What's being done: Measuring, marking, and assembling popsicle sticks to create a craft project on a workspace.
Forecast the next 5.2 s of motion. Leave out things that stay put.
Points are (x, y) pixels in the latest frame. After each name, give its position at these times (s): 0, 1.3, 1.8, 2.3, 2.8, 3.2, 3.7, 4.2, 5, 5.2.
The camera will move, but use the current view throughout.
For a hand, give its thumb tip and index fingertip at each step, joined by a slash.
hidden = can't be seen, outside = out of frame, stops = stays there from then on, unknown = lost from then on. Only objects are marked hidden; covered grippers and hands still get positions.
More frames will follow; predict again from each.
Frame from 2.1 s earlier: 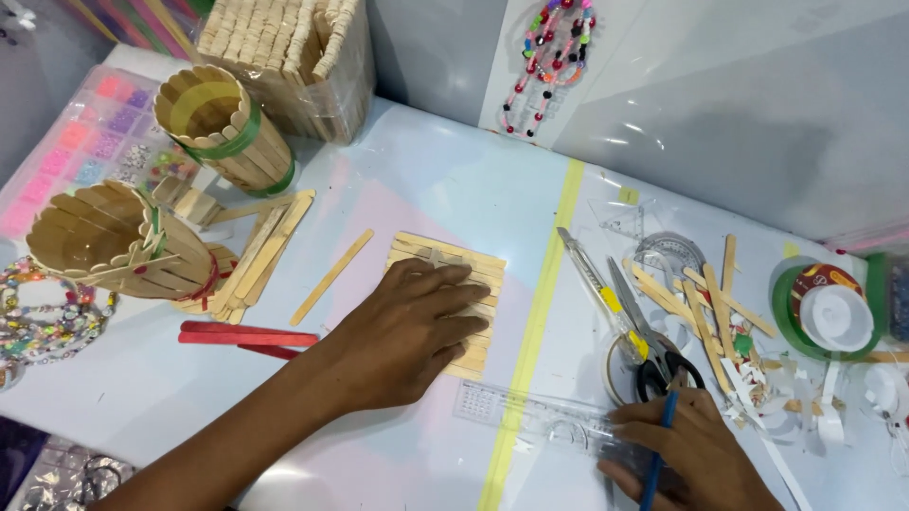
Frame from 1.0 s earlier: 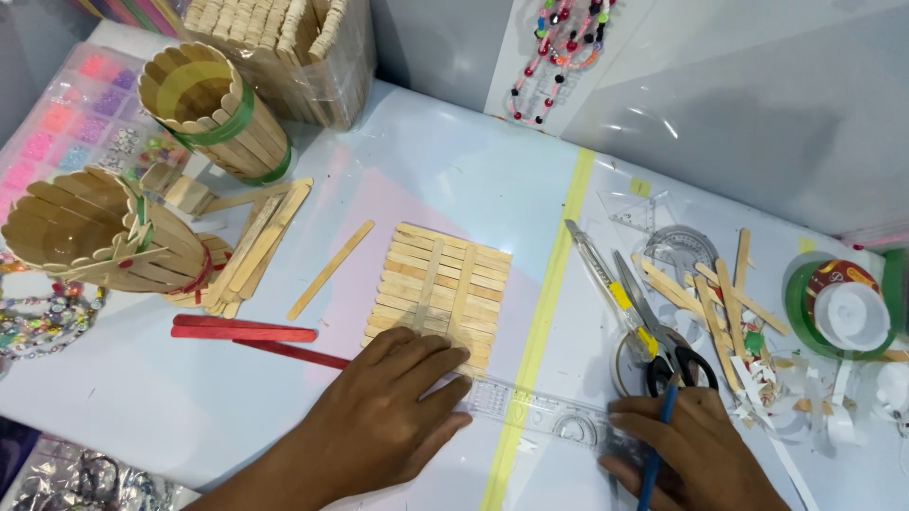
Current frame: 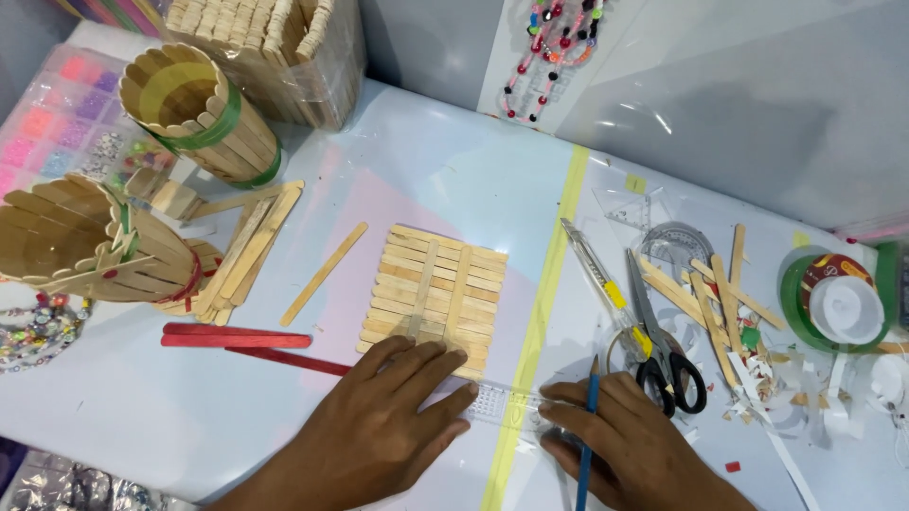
blue pencil: (587, 443) (590, 439) (592, 438) (592, 439) (592, 440) (592, 439) (592, 439) (592, 439) (604, 438) (629, 423)
right hand: (545, 445)/(544, 411) (547, 445)/(546, 410) (549, 445)/(547, 409) (549, 445)/(547, 408) (550, 446)/(547, 409) (549, 445)/(547, 408) (548, 448)/(548, 407) (547, 447)/(548, 407) (559, 447)/(554, 404) (590, 412)/(568, 368)

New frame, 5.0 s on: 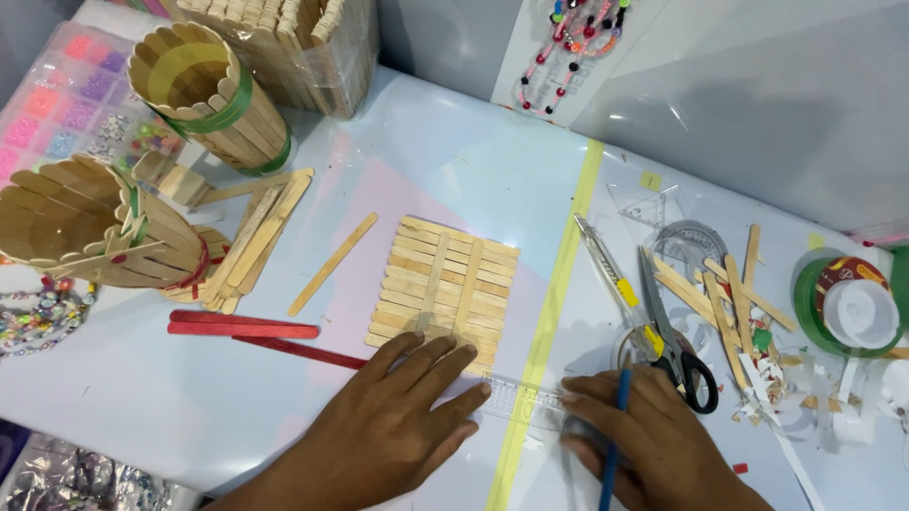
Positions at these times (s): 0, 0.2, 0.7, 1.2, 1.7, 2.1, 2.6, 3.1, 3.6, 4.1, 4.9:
clear plastic ruler: (558, 410) (560, 412) (561, 413) (559, 412) (559, 414) (560, 415) (561, 416) (561, 416) (563, 416) (570, 413) (703, 386)
blue pencil: (615, 437) (643, 424) (629, 389) (597, 336) (590, 338) (588, 339) (589, 338) (590, 338) (633, 409) (582, 426) (735, 425)
left hand: (478, 424)/(481, 387) (477, 423)/(482, 387) (478, 426)/(485, 385) (478, 425)/(483, 387) (477, 426)/(483, 386) (477, 423)/(483, 386) (477, 425)/(482, 388) (478, 425)/(483, 388) (479, 426)/(484, 387) (446, 359)/(475, 320) (423, 320)/(493, 306)
right hand: (568, 445)/(564, 402) (603, 411)/(581, 367) (538, 374)/(525, 347) (517, 363)/(507, 363) (511, 366)/(502, 366) (512, 365)/(503, 365) (514, 366)/(504, 376) (514, 365)/(504, 372) (560, 362)/(543, 340) (562, 445)/(556, 382) (683, 415)/(719, 355)

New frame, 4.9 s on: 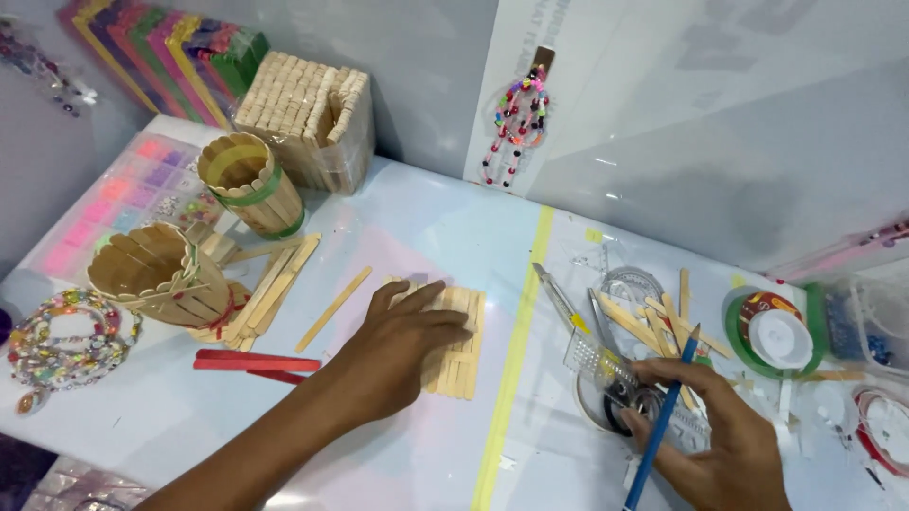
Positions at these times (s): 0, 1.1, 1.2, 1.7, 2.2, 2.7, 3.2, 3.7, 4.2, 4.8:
clear plastic ruler: (635, 392) (566, 407) (553, 410) (462, 435) (426, 391) (440, 346) (470, 361) (476, 355) (481, 352) (481, 350)
blue pencil: (662, 422) (586, 434) (568, 436) (463, 448) (470, 418) (524, 399) (541, 407) (511, 415) (522, 408) (526, 405)
left hand: (409, 352)/(467, 338) (450, 385)/(444, 330) (446, 380)/(446, 333) (416, 355)/(451, 330) (380, 367)/(378, 321) (412, 283)/(427, 267) (448, 295)/(463, 252) (472, 349)/(467, 276) stops
right hand: (623, 418)/(644, 365) (566, 437)/(558, 390) (549, 440)/(544, 395) (456, 464)/(435, 439) (450, 430)/(456, 381) (498, 388)/(507, 349) (516, 407)/(523, 359) (481, 455)/(482, 390) (494, 451)/(491, 396) (496, 448)/(496, 391)

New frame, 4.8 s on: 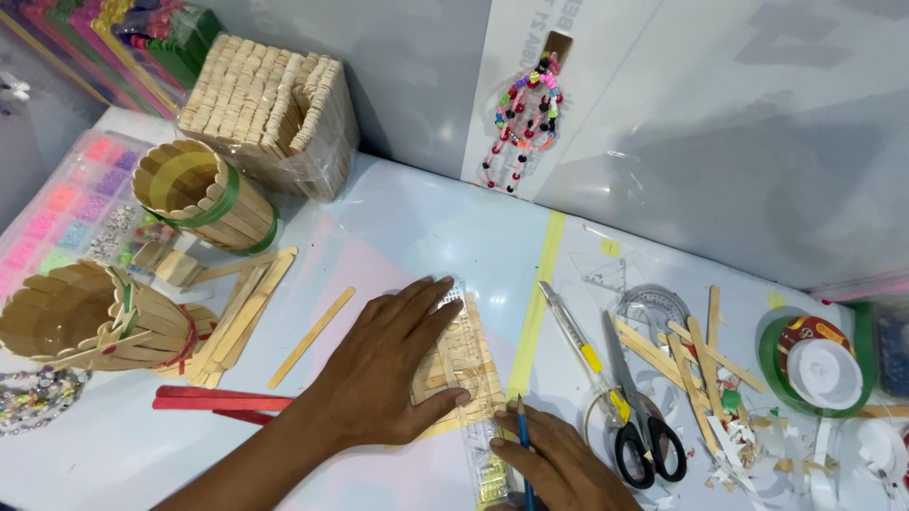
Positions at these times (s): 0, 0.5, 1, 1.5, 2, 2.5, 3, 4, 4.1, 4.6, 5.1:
clear plastic ruler: (474, 395) (476, 395) (474, 396) (474, 398) (475, 396) (470, 400) (461, 434) (482, 450) (476, 451) (475, 447) (477, 439)
blue pencil: (525, 457) (535, 457) (541, 459) (541, 460) (541, 456) (541, 462) (546, 466) (521, 485) (521, 482) (516, 483) (516, 476)
left hand: (468, 395)/(459, 304) (470, 395)/(459, 305) (471, 396)/(459, 304) (473, 396)/(459, 305) (472, 399)/(459, 304) (454, 360)/(447, 288) (378, 385)/(386, 355) (383, 502)/(359, 473) (384, 504)/(361, 455) (389, 505)/(373, 441) (388, 484)/(378, 440)
right hand: (489, 508)/(492, 439) (493, 502)/(499, 431) (499, 509)/(509, 428) (499, 510)/(509, 430) (499, 506)/(507, 428) (499, 508)/(509, 428) outside/(510, 427) (494, 472)/(479, 445) (495, 471)/(480, 443) (495, 469)/(472, 443) (499, 460)/(470, 439)

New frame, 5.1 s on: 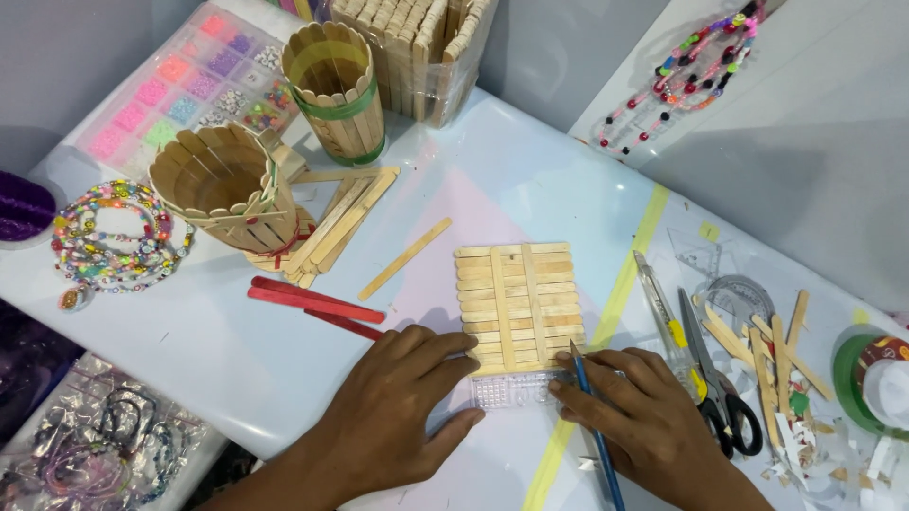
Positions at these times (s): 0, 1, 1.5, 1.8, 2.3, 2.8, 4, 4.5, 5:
left hand: (480, 411)/(474, 368) (477, 405)/(470, 369) (479, 406)/(470, 367) (478, 404)/(472, 366) (481, 404)/(472, 365) (477, 408)/(471, 367) (475, 393)/(470, 365) stops

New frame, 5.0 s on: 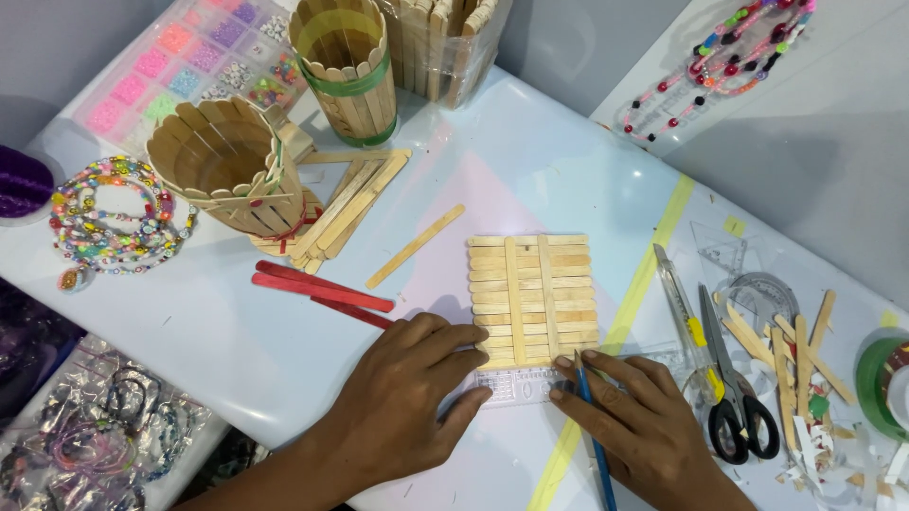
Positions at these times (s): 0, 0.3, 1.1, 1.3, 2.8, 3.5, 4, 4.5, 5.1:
clear plastic ruler: (579, 380) (580, 380) (582, 382) (582, 383) (579, 382) (579, 382) (587, 382) (606, 424) (652, 418)
blue pencil: (596, 434) (596, 434) (604, 435) (652, 433) (589, 351) (618, 340) (662, 412) (708, 448) (752, 474)
left hand: (487, 389)/(482, 360) (493, 385)/(481, 365) (495, 384)/(483, 363) (494, 385)/(484, 362) (493, 379)/(484, 361) (494, 384)/(485, 358) (498, 381)/(491, 357) (574, 335)/(585, 327) (547, 369)/(560, 373)
right hand: (577, 415)/(558, 392) (577, 416)/(557, 393) (588, 413)/(565, 394) (603, 408)/(581, 370) (509, 365)/(508, 369) (535, 353)/(523, 360) (616, 405)/(612, 347) (655, 446)/(659, 404) (699, 467)/(703, 409)

